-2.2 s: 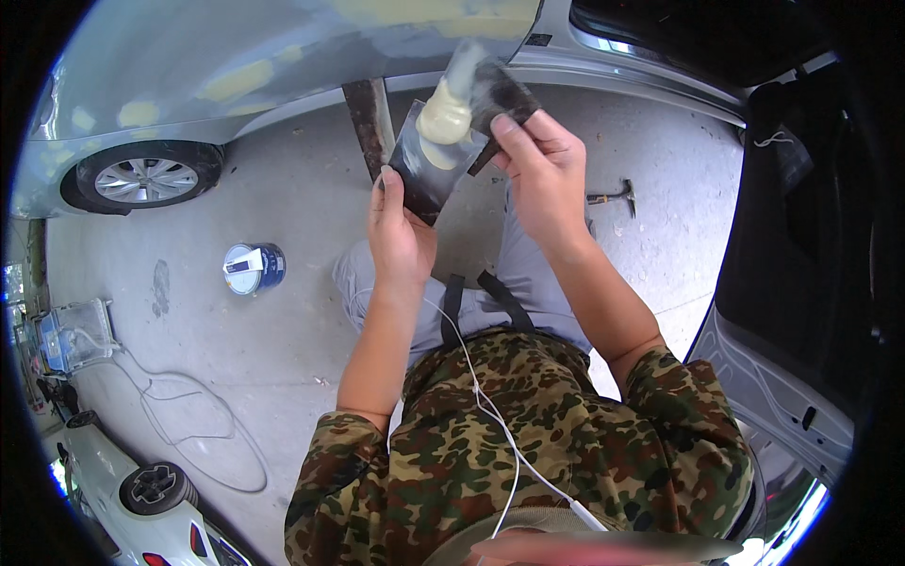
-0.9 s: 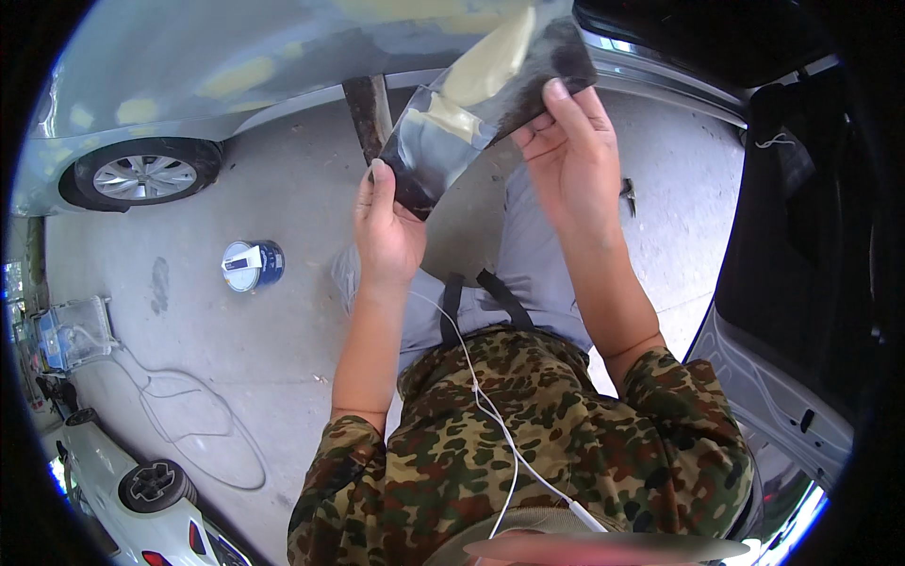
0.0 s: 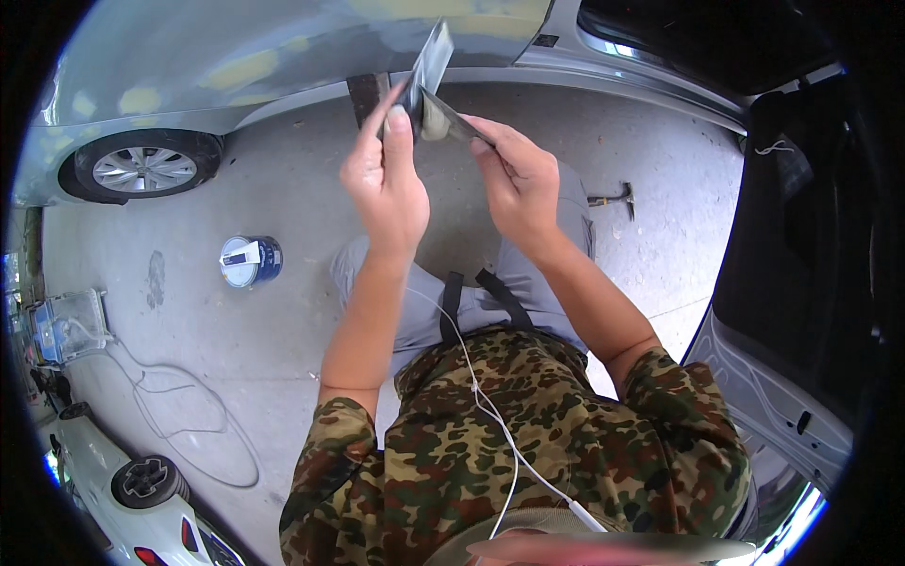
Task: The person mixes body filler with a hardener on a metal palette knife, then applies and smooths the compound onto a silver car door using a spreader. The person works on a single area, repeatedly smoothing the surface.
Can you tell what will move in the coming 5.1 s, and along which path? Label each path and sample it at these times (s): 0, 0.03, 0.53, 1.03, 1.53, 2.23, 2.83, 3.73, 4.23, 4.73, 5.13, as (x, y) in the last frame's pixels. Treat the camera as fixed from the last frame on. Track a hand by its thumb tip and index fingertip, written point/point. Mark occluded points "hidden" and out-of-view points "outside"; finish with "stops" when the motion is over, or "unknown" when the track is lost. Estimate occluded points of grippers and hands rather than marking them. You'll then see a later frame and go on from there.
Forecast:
narrow metal palette blade: (423, 78) (423, 69) (437, 159) (465, 145) (498, 86) (314, 80) outside (227, 124) (241, 129) (265, 137) (278, 149)
wide dark metal spreader: (455, 117) (458, 121) (514, 81) (538, 135) (579, 106) (401, 25) (339, 11) hidden hidden outside outside
left hand: (388, 115)/(395, 87) (380, 108)/(385, 78) (386, 171)/(410, 153) (425, 155)/(442, 137) (454, 96)/(478, 78) (282, 103)/(308, 71) (227, 5)/outside (196, 149)/(219, 120) (210, 152)/(233, 124) (233, 155)/(255, 134) (249, 164)/(268, 146)
right hand: (478, 142)/(464, 123) (475, 145)/(463, 128) (546, 102)/(531, 80) (554, 139)/(544, 125) (601, 100)/(595, 89) (414, 42)/(412, 19) (374, 20)/outside unknown

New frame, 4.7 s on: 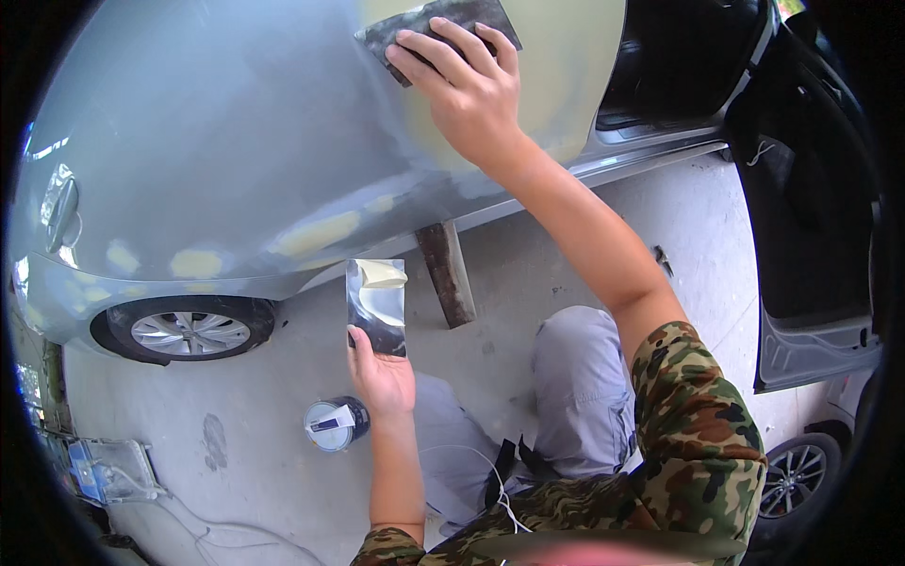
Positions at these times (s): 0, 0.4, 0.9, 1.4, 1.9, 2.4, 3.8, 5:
narrow metal palette blade: (376, 307) (383, 315) (387, 317) (422, 261) (484, 160) (378, 188) (392, 263) (496, 198)
wide dark metal spreader: (438, 35) (448, 114) (465, 158) (526, 147) (531, 168) outside (490, 110) (622, 84)
left hand: (347, 330)/(361, 304) (358, 336)/(369, 314) (363, 334)/(373, 314) (388, 287)/(402, 259) (461, 178)/(469, 141) (346, 226)/(354, 186) (367, 292)/(374, 266) (450, 218)/(474, 181)
right hand: (418, 70)/(398, 57) (431, 146)/(418, 134) (449, 186)/(440, 177) (536, 178)/(522, 156) (550, 182)/(527, 148) outside (476, 140)/(461, 128) (650, 111)/(643, 78)

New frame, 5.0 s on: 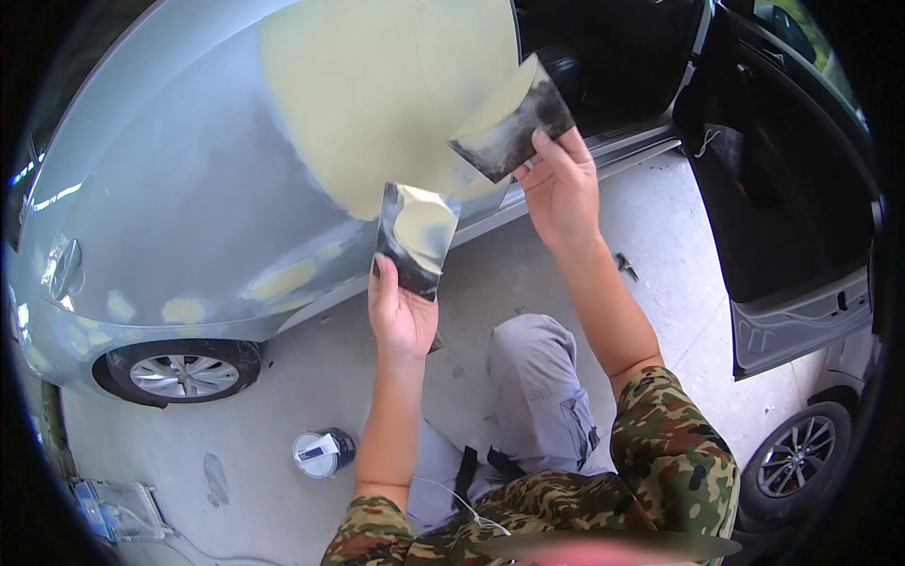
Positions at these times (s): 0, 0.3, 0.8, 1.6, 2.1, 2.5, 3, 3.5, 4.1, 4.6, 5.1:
narrow metal palette blade: (414, 239) (426, 223) (417, 227) (405, 154) (368, 311) (389, 332) (406, 344) (414, 356) (415, 380) (423, 340) (431, 283)
wide dark metal spreader: (512, 120) (486, 134) (503, 201) (493, 163) (464, 13) (458, 4) outside (440, 94) (470, 172) (493, 203) (476, 228)
left hand: (377, 261)/(395, 227) (384, 244)/(403, 206) (379, 249)/(399, 217) (380, 188)/(384, 160) (346, 328)/(355, 307) (368, 347)/(379, 331) (386, 356)/(395, 341) (397, 366)/(403, 354) (400, 386)/(403, 379) (400, 352)/(410, 336) (393, 299)/(411, 271)
right hand: (540, 139)/(534, 109) (516, 159)/(502, 114) (522, 207)/(501, 180) (521, 177)/(502, 147) (457, 35)/(434, 18) (449, 32)/(424, 15) (450, 15)/outside (456, 100)/(437, 83) (458, 199)/(448, 189) (489, 220)/(480, 210) (496, 245)/(485, 212)

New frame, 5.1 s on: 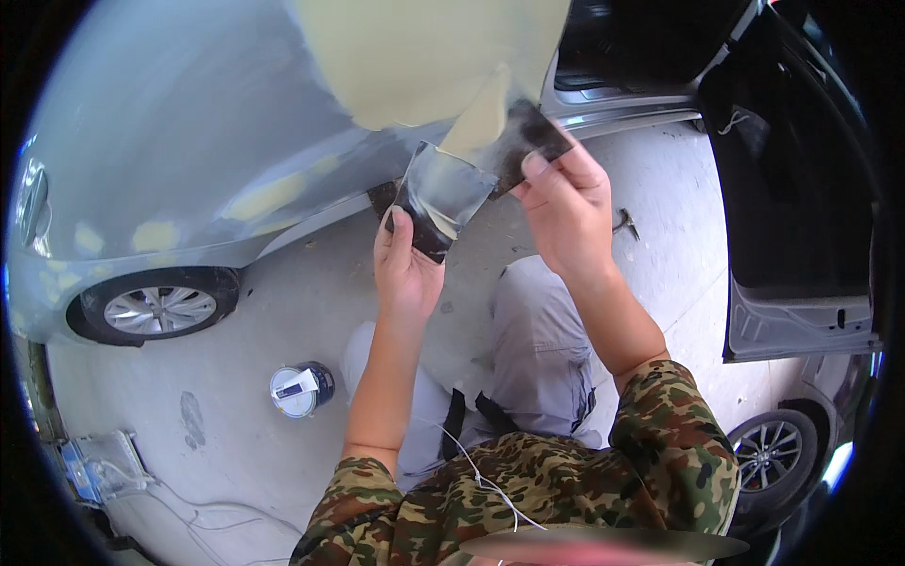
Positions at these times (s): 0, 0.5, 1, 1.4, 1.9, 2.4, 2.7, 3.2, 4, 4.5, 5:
narrow metal palette blade: (438, 200) (395, 230) (357, 292) (370, 295) (376, 303) (376, 306) (379, 302) (386, 304) (399, 322) (400, 304) (403, 292)
wide dark metal spreader: (505, 136) (499, 30) outside (389, 51) (427, 118) (492, 100) outside outside (467, 98) (522, 73) outside
left hand: (391, 215)/(415, 184) (359, 249)/(378, 221) (329, 314)/(342, 285) (343, 313)/(354, 290) (348, 318)/(361, 298) (349, 319)/(363, 300) (349, 318)/(363, 298) (358, 317)/(371, 298) (375, 330)/(387, 315) (373, 313)/(386, 297) (374, 302)/(391, 284)
right hand: (527, 159)/(517, 119) (527, 73)/(493, 43) outside (378, 87)/(353, 77) (416, 151)/(400, 139) (484, 125)/(467, 112) outside outside (459, 127)/(440, 115) (516, 96)/(502, 82) outside

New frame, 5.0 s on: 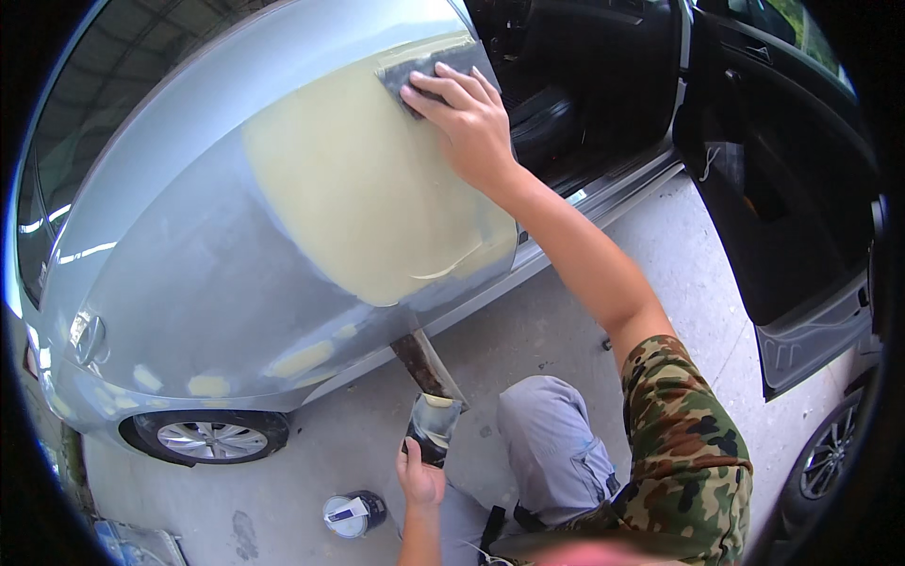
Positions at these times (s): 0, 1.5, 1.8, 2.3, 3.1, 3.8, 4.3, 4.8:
narrow metal palette blade: (431, 429) (437, 439) (438, 437) (440, 442) (446, 429) (438, 411) (434, 374) (473, 354)
wide dark metal spreader: (438, 76) (479, 236) (489, 255) (450, 270) (478, 221) (480, 217) (499, 263) (513, 292)
left hand: (408, 439)/(421, 423) (416, 445)/(426, 435) (415, 446)/(426, 433) (419, 450)/(429, 437) (423, 435)/(435, 425) (414, 419)/(426, 406) (406, 386)/(420, 368) (435, 367)/(454, 344)
right hand: (438, 113)/(410, 96) (474, 255)/(459, 249) (493, 274)/(479, 266) (445, 296)/(432, 289) (475, 250)/(458, 240) (482, 242)/(464, 235) (504, 284)/(489, 275) (543, 317)/(538, 306)

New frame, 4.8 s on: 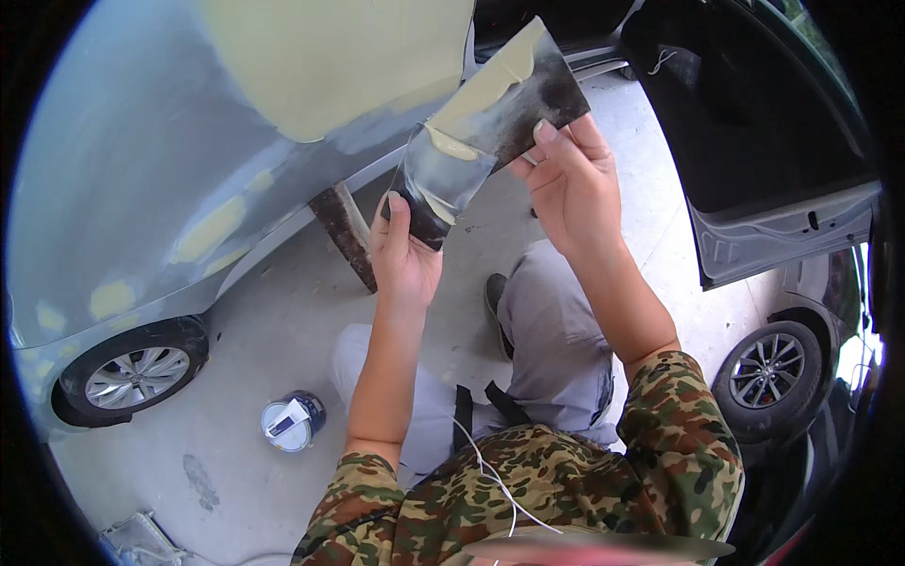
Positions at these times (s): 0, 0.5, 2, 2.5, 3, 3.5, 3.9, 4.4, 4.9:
narrow metal palette blade: (437, 184) (431, 143) (402, 247) (401, 255) (395, 276) (396, 292) (401, 302) (404, 303) (449, 208)
wide dark metal spreader: (509, 96) (528, 144) outside outside outside (467, 5) (462, 47) (454, 87) (499, 96)
left hand: (388, 203)/(412, 174) (384, 166)/(409, 138) (386, 263)/(386, 246) (383, 271)/(385, 256) (376, 288)/(380, 274) (378, 304)/(378, 293) (386, 315)/(384, 305) (388, 316)/(386, 306) (416, 232)/(421, 201)
right hand: (543, 130)/(542, 114) (546, 144)/(523, 123) outside outside outside (459, 28)/(448, 16) (453, 69)/(443, 60) (450, 111)/(439, 100) (513, 113)/(505, 102)

